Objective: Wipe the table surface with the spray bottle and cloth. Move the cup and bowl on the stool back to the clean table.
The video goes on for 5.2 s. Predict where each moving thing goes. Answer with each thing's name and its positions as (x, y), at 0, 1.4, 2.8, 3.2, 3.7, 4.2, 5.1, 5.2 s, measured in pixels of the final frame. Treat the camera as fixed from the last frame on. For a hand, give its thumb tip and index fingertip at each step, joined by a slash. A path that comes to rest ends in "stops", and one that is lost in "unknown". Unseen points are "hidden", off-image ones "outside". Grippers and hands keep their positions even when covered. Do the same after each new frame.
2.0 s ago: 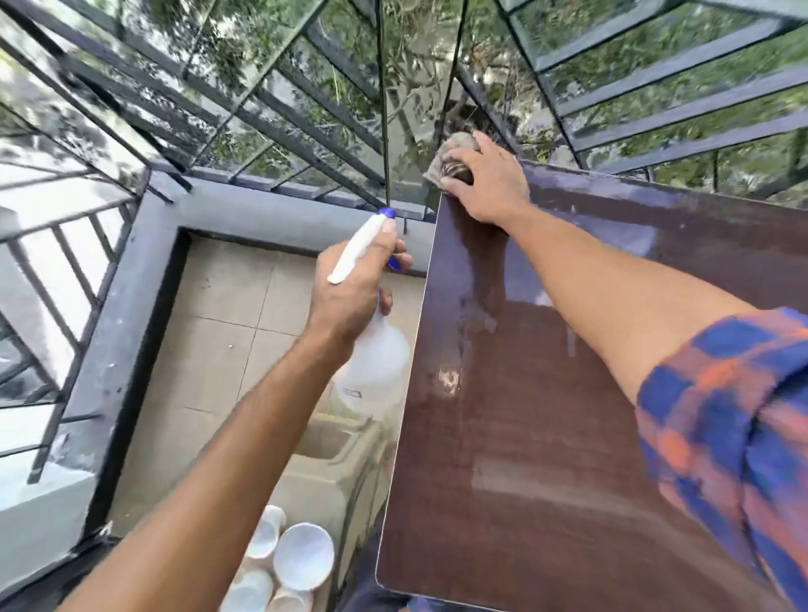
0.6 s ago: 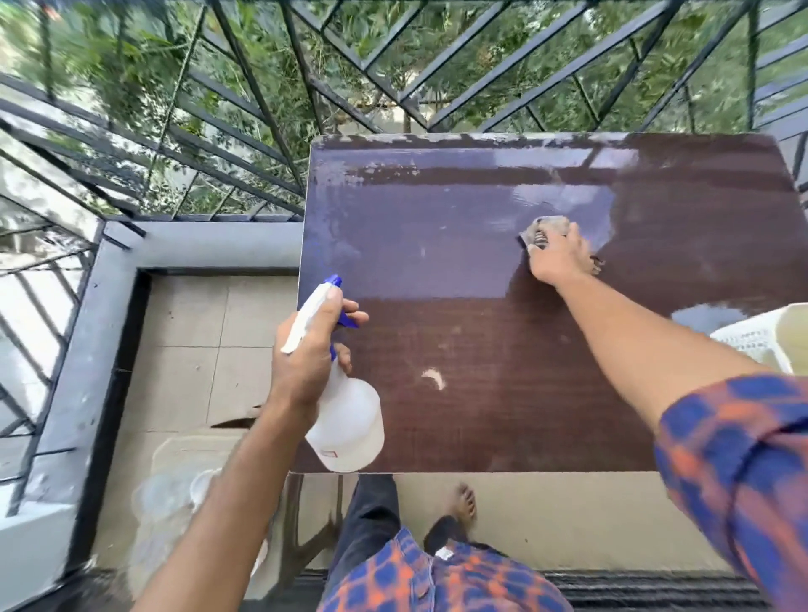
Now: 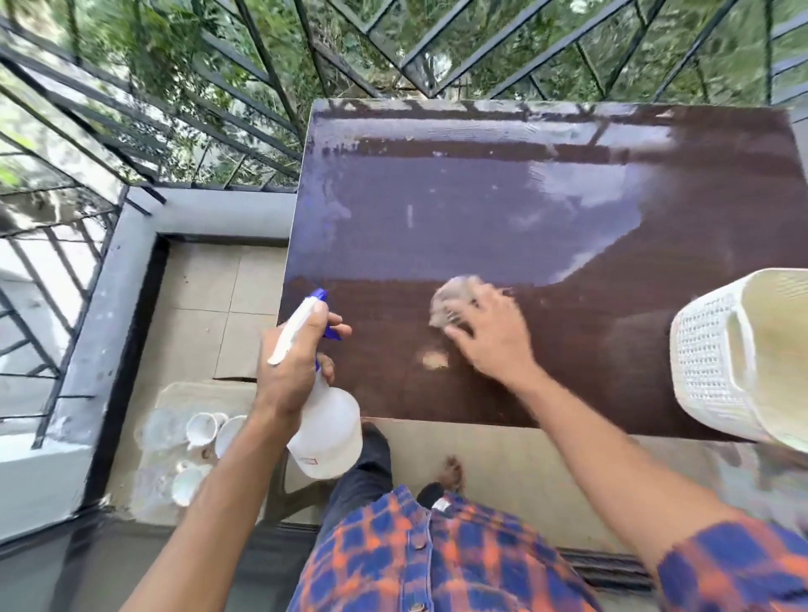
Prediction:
white spray bottle with blue nozzle: (321, 406) (177, 397) outside outside outside (806, 355) stops
dark checked cloth: (454, 300) (300, 360) outside (783, 388) (783, 380) (803, 368) stops
left hand: (320, 301)/(341, 320) (172, 299)/(199, 316) outside outside outside outside (195, 531)/(183, 536) (204, 526)/(190, 536)
right hand: (450, 327)/(450, 307) (274, 416)/(258, 403) outside (793, 372)/(802, 343) outside outside (219, 495)/(224, 475) (219, 492)/(212, 463)

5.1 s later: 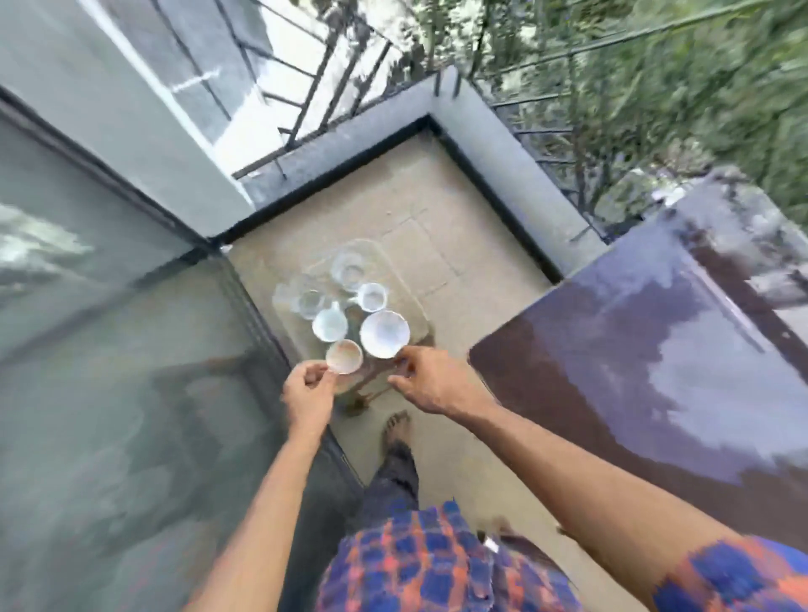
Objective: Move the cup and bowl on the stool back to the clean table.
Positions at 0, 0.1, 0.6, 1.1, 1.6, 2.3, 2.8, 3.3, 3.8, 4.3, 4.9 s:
small yellow cup: (343, 357) (343, 357) (343, 359) (334, 365) (497, 299) (753, 268) stops
white bowl: (384, 333) (384, 333) (376, 334) (385, 347) (633, 324) outside outside stops
plain white mug: (330, 324) (330, 324) (330, 324) (330, 324) (330, 324) (330, 324) (330, 324) (330, 324) (330, 324) (329, 326) (454, 289)
small patterned white mug: (371, 298) (371, 298) (371, 298) (371, 298) (371, 298) (371, 298) (371, 298) (371, 298) (371, 298) (372, 301) (578, 296)
left hand: (335, 374)/(330, 371) (335, 374)/(320, 368) (364, 365)/(328, 356) (357, 371)/(319, 360) (525, 322)/(481, 297) (770, 298)/(743, 256) (724, 293)/(712, 233) (434, 346)/(429, 327) (353, 365)/(313, 348) (353, 327)/(318, 324) (486, 300)/(441, 283)
right hand: (392, 381)/(396, 367) (382, 372)/(386, 344) (361, 362)/(392, 306) (371, 374)/(402, 323) (591, 355)/(650, 296) (779, 326)/outside outside (556, 360)/(563, 329) (382, 319)/(387, 279) (366, 318)/(376, 291) (558, 303)/(574, 284)

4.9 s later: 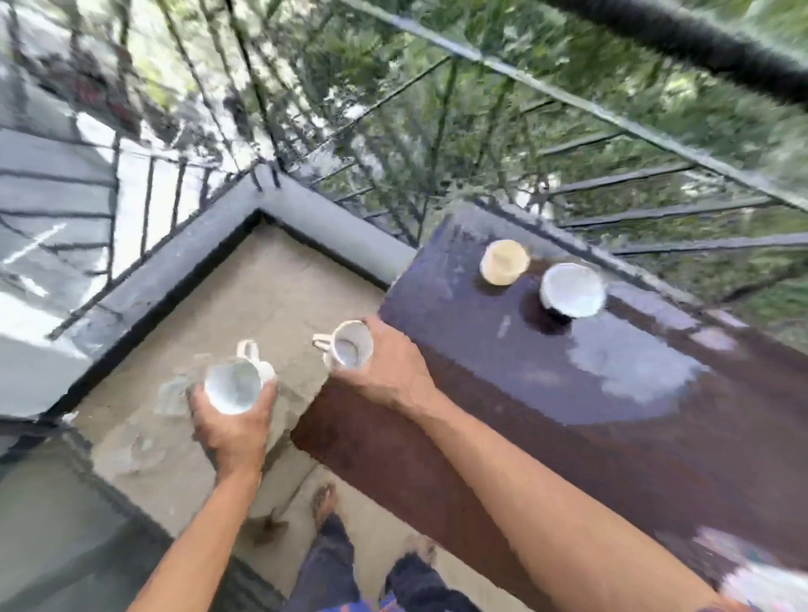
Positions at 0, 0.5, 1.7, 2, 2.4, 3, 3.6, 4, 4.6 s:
plain white mug: (236, 384) (607, 358) (652, 328) stops
small patterned white mug: (350, 346) (687, 390) (704, 357) stops
clear drinking glass: (129, 452) (129, 452) (129, 452) (129, 452) (129, 452) (119, 428) (392, 315) (725, 411) (807, 394)
clear textured drinking glass: (174, 395) (174, 395) (174, 395) (174, 395) (174, 395) (185, 386) (555, 348) outside outside
left hand: (275, 381)/(224, 383) (614, 387)/(613, 349) (479, 440)/(487, 412) (268, 463)/(266, 461) (168, 506)/(131, 509) (139, 435)/(110, 404) (411, 342)/(394, 281) (743, 447)/(739, 382) outside
right hand: (329, 361)/(347, 335) (658, 385)/(690, 378) (551, 447)/(570, 427) (369, 444)/(362, 440) (173, 440)/(168, 393) (170, 414)/(179, 368) (532, 368)/(563, 307) outside outside

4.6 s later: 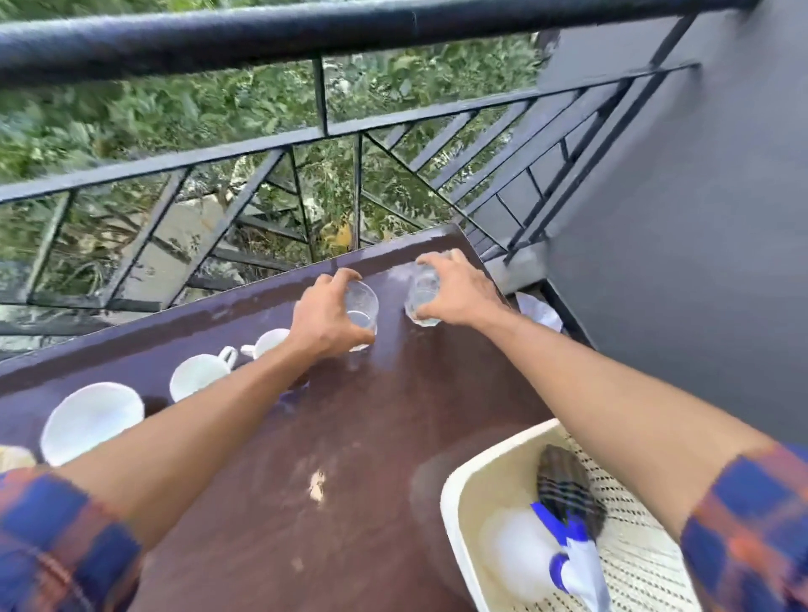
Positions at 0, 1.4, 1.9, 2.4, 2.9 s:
cream plastic basket: (568, 530) (578, 535) outside outside outside
left hand: (376, 336)/(360, 283) (497, 611)/(481, 542) outside unknown
right hand: (415, 316)/(415, 264) (656, 475)/(641, 463) (325, 570)/(340, 553) outside outside

